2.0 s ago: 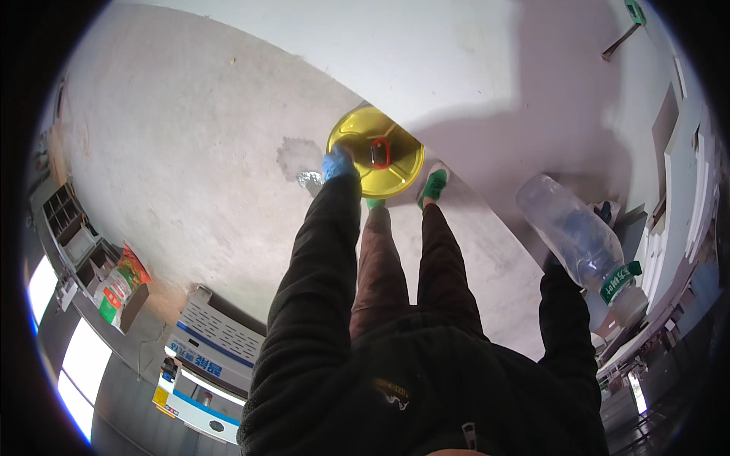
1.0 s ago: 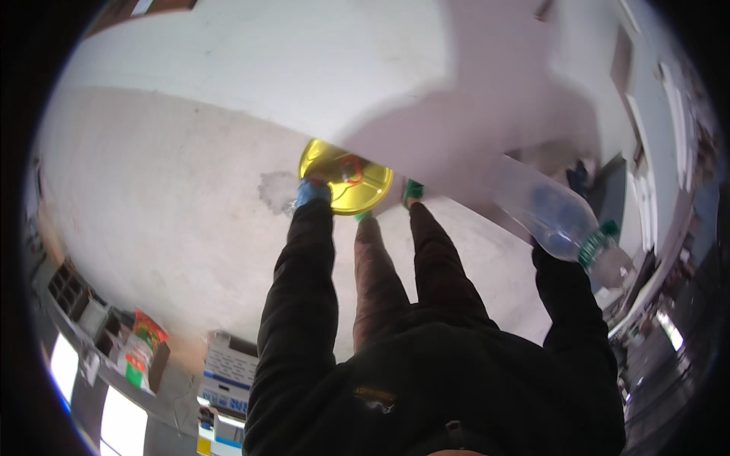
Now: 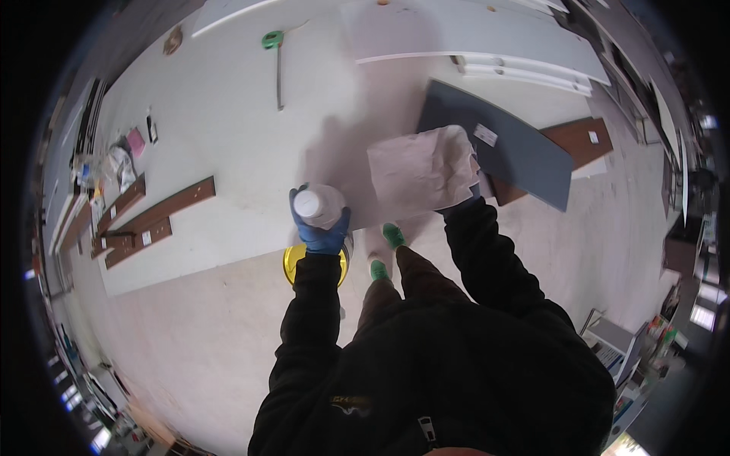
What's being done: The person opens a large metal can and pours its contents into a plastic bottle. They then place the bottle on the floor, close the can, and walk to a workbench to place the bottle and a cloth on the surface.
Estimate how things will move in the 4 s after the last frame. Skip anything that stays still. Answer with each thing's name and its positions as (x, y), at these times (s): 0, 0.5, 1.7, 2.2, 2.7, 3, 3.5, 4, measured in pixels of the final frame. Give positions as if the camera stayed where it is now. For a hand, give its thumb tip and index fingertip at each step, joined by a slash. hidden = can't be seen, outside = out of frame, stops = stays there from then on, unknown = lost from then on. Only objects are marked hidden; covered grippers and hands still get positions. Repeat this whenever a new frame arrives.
clear plastic bottle: (321, 210) (415, 230) (643, 182) (658, 140) (636, 70) (618, 32) outside outside
white cloth: (422, 170) (547, 242) (660, 233) (663, 173) (647, 101) (628, 63) outside outside
left hand: (346, 209)/(303, 191) (438, 240)/(413, 206) (648, 186)/(640, 177) (661, 151)/(659, 137) (641, 81)/(636, 67) (623, 42)/(616, 28) outside outside
right hand: (440, 156)/(434, 141) (570, 243)/(562, 221) (667, 236)/(661, 226) (669, 175)/(665, 169) (654, 103)/(648, 96) (634, 62)/(629, 58) outside outside

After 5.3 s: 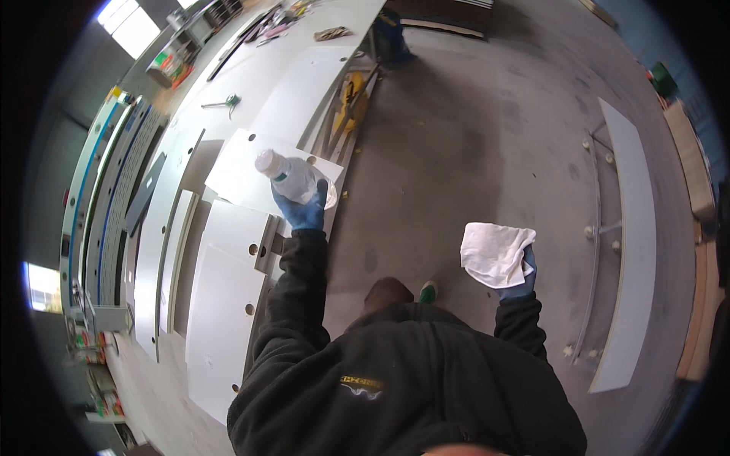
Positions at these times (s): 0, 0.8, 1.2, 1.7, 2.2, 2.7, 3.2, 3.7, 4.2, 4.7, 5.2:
clear plastic bottle: (294, 179) (266, 100) (269, 89) (286, 56) (312, 39) (316, 26) (307, 33) (322, 34) (319, 31) (319, 31) hidden
white cloth: (495, 253) (389, 95) (362, 75) (362, 41) (337, 44) (336, 13) (277, 40) (266, 59) (266, 59) (266, 59) hidden
brown rag: (332, 34) (332, 34) (332, 34) (332, 34) (332, 34) (332, 34) (332, 34) (311, 38) (305, 25) hidden hidden
left hand: (323, 182)/(281, 169) (285, 95)/(258, 99) (286, 84)/(260, 92) (302, 53)/(278, 57) (327, 36)/(308, 40) (326, 21)/(314, 28) (319, 29)/(298, 36) (331, 32)/(310, 40) (340, 39)/(318, 44) (378, 129)/(364, 144) (458, 291)/(465, 298)
right hand: (530, 242)/(508, 232) (399, 68)/(383, 77) (366, 47)/(351, 55) (366, 22)/(354, 30) (337, 29)/(326, 29) (334, 0)/(330, 6) (287, 17)/(282, 22) (318, 45)/(307, 44) (341, 23)/(333, 23) (374, 123)/(369, 135) (397, 300)/(400, 302)

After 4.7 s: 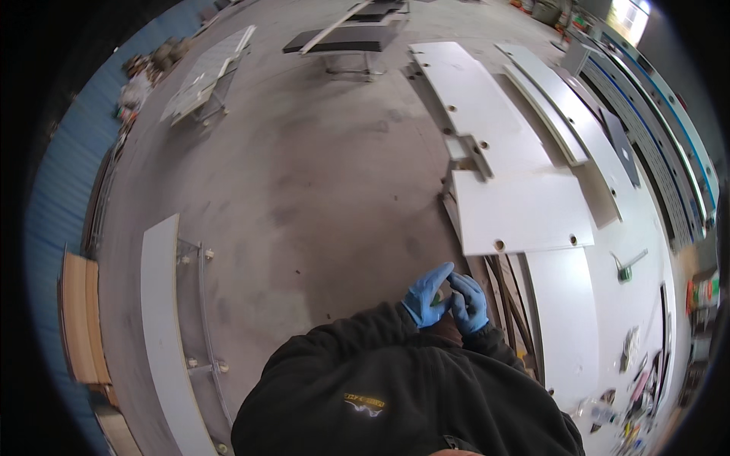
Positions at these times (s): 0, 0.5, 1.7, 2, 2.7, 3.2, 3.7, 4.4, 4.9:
cart loaded with dark gray panels: (356, 28) (356, 28) (356, 28) (356, 28) (356, 28) (347, 39) (346, 38) (346, 36) (341, 34)
left hand: (450, 299)/(449, 264) (316, 228)/(309, 230) (255, 127)/(253, 135) (264, 105)/(261, 110) (304, 63)/(301, 67) (307, 59)/(306, 63) (306, 59)/(304, 64) (302, 61)/(302, 64) (301, 64)/(299, 68)
right hand: (455, 295)/(452, 280) (355, 181)/(354, 186) (328, 101)/(334, 107) (327, 86)/(330, 91) (339, 59)/(338, 66) stops

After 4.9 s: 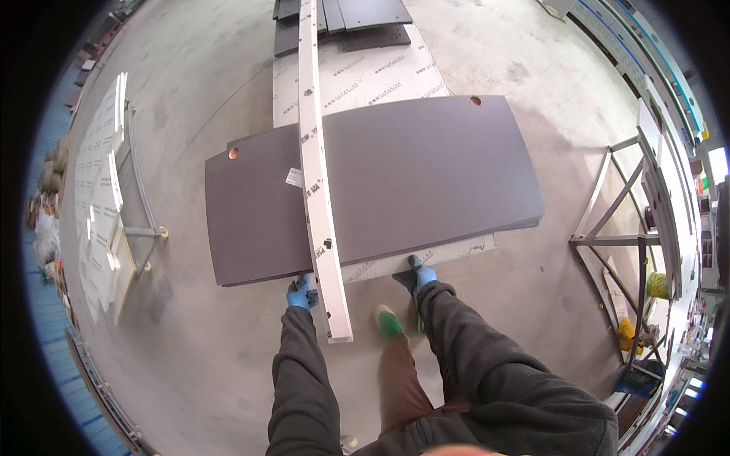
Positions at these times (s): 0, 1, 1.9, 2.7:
cart loaded with dark gray panels: (363, 120) (366, 129) (366, 99) (379, 100)
left hand: (305, 273)/(306, 278) (299, 265)/(298, 265) (307, 264)/(309, 267) (297, 262)/(298, 267)
right hand: (411, 255)/(404, 259) (454, 234)/(446, 237) (461, 247)/(450, 245) (453, 255)/(447, 255)

